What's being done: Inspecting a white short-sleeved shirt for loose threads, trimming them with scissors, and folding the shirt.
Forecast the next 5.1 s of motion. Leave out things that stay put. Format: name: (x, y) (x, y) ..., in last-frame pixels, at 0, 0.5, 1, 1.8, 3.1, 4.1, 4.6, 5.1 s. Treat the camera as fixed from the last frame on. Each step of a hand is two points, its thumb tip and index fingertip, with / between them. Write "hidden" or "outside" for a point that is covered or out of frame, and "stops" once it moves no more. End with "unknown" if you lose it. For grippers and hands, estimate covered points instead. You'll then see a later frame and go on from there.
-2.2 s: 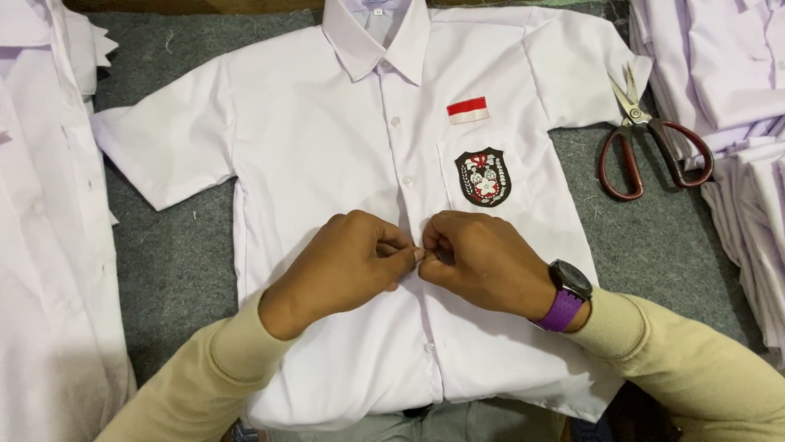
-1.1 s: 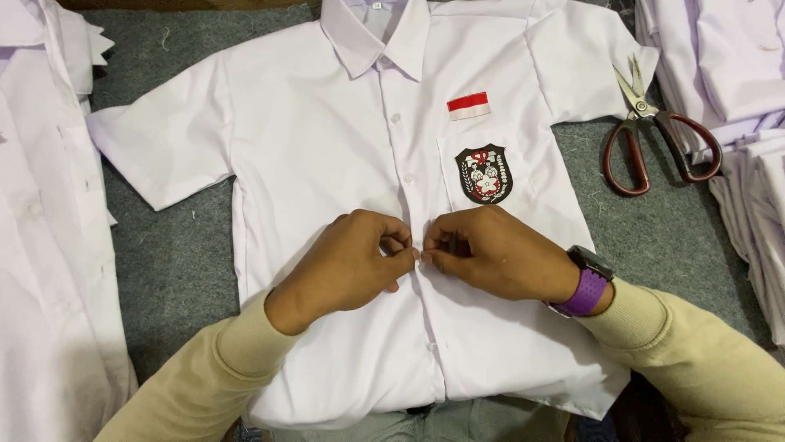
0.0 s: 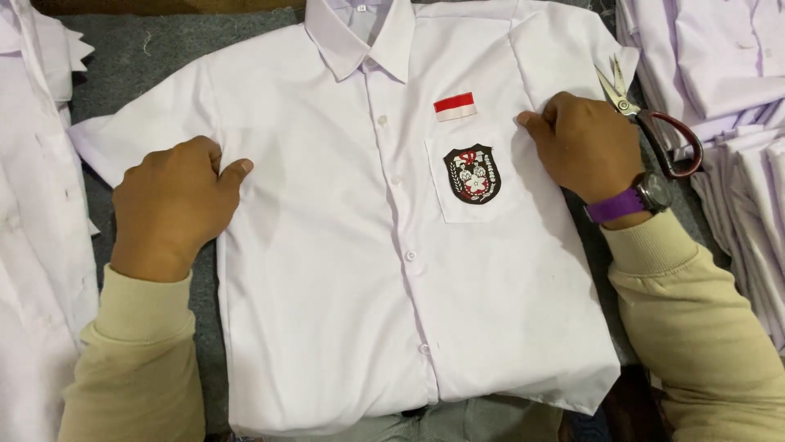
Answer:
left hand: (241, 161)/(213, 181) (212, 123)/(195, 137) (214, 39)/(208, 49) (298, 43)/outside (273, 15)/outside (336, 38)/(326, 39) (351, 61)/(348, 55) (336, 50)/(334, 52)
right hand: (528, 114)/(554, 127) (535, 109)/(560, 119) outside outside (335, 67)/(359, 40) (390, 23)/(403, 51) (392, 19)/(408, 33) (403, 10)/(413, 24)

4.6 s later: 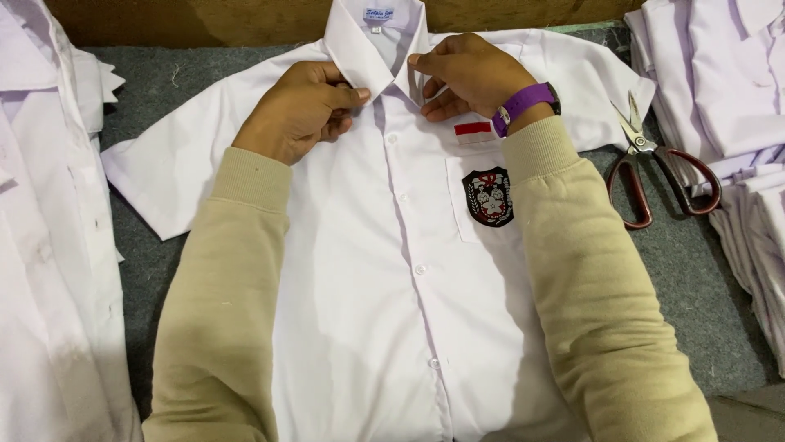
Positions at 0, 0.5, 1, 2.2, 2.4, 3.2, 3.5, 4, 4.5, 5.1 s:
left hand: (370, 94)/(367, 88) (355, 83)/(353, 85) (357, 79)/(361, 65) (386, 66)/(339, 47) (391, 70)/(341, 45) (364, 83)/(366, 22) (364, 65)/(365, 38) (300, 62)/(285, 23) (288, 63)/(274, 52) (366, 125)/(374, 131)
right hand: (410, 56)/(425, 69) (421, 47)/(430, 60) (430, 58)/(437, 39) (398, 46)/(406, 12) (390, 65)/(393, 64) (391, 67)/(393, 67) (394, 65)/(394, 58) (431, 39)/(433, 23) (478, 21)/(486, 7) (475, 40)/(488, 11)

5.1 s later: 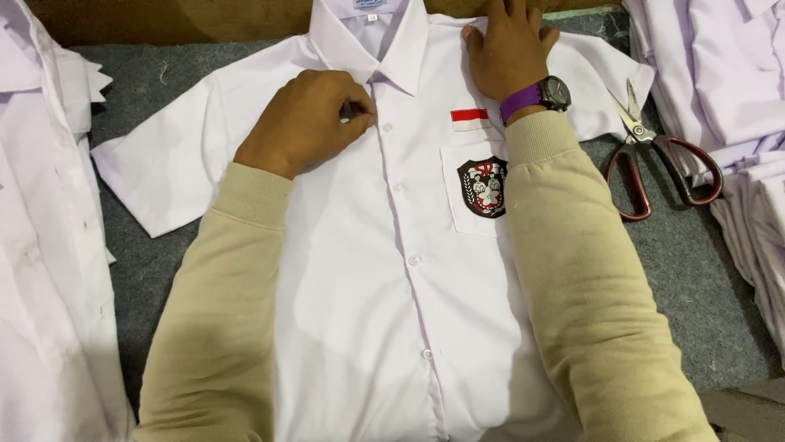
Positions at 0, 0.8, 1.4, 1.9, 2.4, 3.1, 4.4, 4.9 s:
white short-sleeved shirt with badge: (402, 206) (401, 205) (403, 207) (402, 207) (402, 202) (409, 215) (409, 221) (403, 216)
left hand: (362, 119)/(370, 125) (294, 66)/(298, 67) (393, 183)/(367, 151) (390, 183)/(368, 152) (390, 177)/(369, 151) (397, 269)/(414, 246) (493, 419)/(491, 414) outside
right hand: (473, 31)/(486, 1) (478, 17)/(478, 3) (395, 132)/(406, 113) (392, 124)/(404, 117) (393, 125)/(403, 113) (414, 194)/(415, 180) (394, 207)/(394, 148) (385, 196)/(389, 139)

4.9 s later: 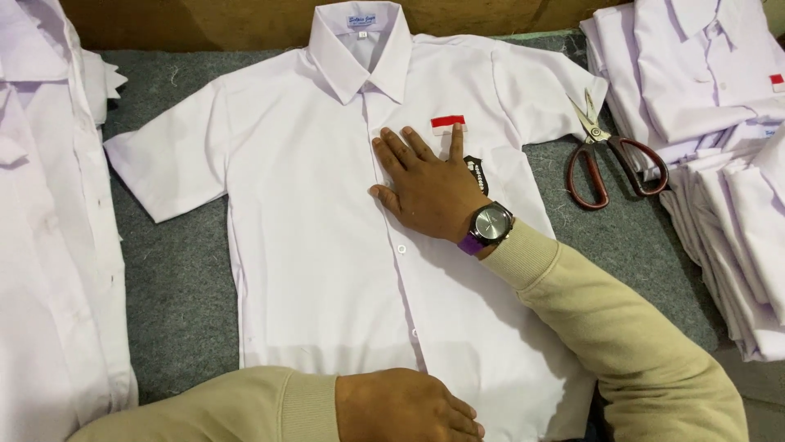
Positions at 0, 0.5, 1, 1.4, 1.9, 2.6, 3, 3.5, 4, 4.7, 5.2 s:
white short-sleeved shirt with badge: (389, 206) (389, 207) (387, 202) (384, 196) (381, 189) (379, 180) (382, 176) (382, 167) (381, 180) (382, 185) (384, 187)
left hand: (444, 441)/outside (390, 198)/(392, 178) (371, 199)/(385, 161) (370, 198)/(383, 158) (339, 169)/(327, 122) (229, 57)/(223, 51) (215, 75)/(205, 60) (188, 51)/(167, 39) (370, 248)/(372, 243) (401, 284)/(403, 274) (402, 278)/(405, 273)
right hand: (373, 189)/(376, 140) (375, 183)/(369, 150) (365, 101)/(372, 71) (358, 75)/(369, 66) (363, 51)/(366, 52) (376, 68)/(363, 23) (476, 57)/(496, 22) (518, 11)/outside (403, 230)/(422, 233) (420, 282)/(424, 292) (425, 278)/(424, 293)

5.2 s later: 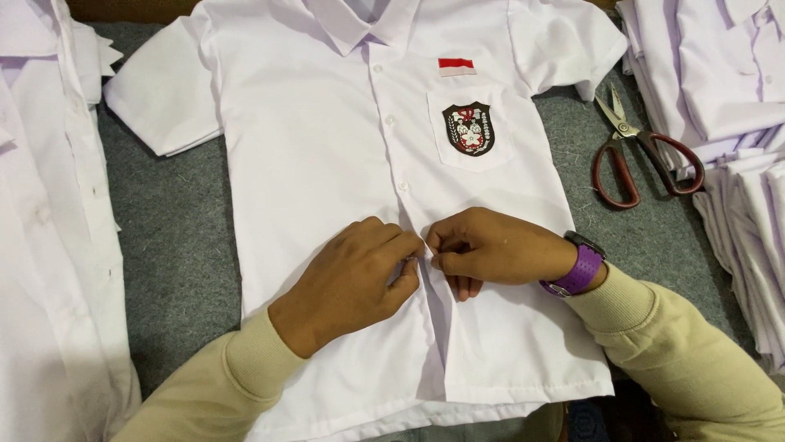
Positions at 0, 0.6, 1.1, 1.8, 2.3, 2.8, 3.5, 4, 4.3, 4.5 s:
left hand: (412, 263)/(416, 258) (413, 270)/(417, 258) (416, 273)/(413, 261) (417, 269)/(415, 262) (413, 270)/(413, 262) (412, 273)/(425, 259) (411, 271)/(417, 258) (409, 273)/(425, 267) (406, 271)/(421, 272) (406, 275)/(417, 282)
right hand: (438, 265)/(435, 281) (436, 266)/(438, 281) (432, 260)/(437, 275) (429, 262)/(439, 277) (428, 261)/(432, 278) (438, 269)/(435, 281) (429, 268)/(431, 278) (432, 278)/(431, 280) stops

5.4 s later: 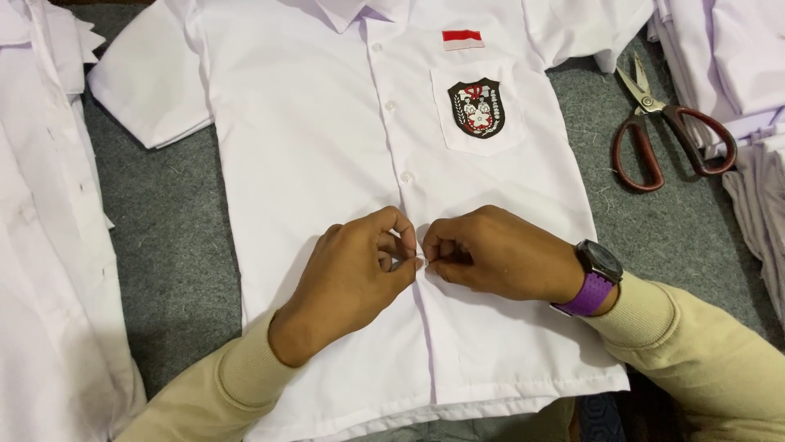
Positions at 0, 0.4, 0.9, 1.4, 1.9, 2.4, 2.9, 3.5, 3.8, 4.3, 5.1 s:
white short-sleeved shirt with badge: (401, 155) (402, 155) (403, 156) (403, 156) (401, 155) (400, 155) (398, 139) (397, 132) (398, 130) (401, 136) (399, 138)
left hand: (414, 259)/(411, 253) (407, 260)/(404, 233) (413, 263)/(404, 239) (408, 259)/(404, 238) (423, 283)/(410, 230) (244, 159)/(215, 206) (220, 134)/(203, 165) (229, 126)/(224, 162) (237, 127)/(205, 129) (415, 367)/(392, 319) (415, 346)/(399, 329)
right hand: (439, 268)/(436, 265) (437, 266)/(439, 270) (437, 262)/(444, 275) (437, 261)/(441, 275) (441, 254)/(437, 256) (539, 125)/(584, 146) (551, 100)/(574, 103) (525, 118)/(564, 87) (527, 108)/(570, 76) (449, 310)/(441, 285) (485, 296)/(475, 292)

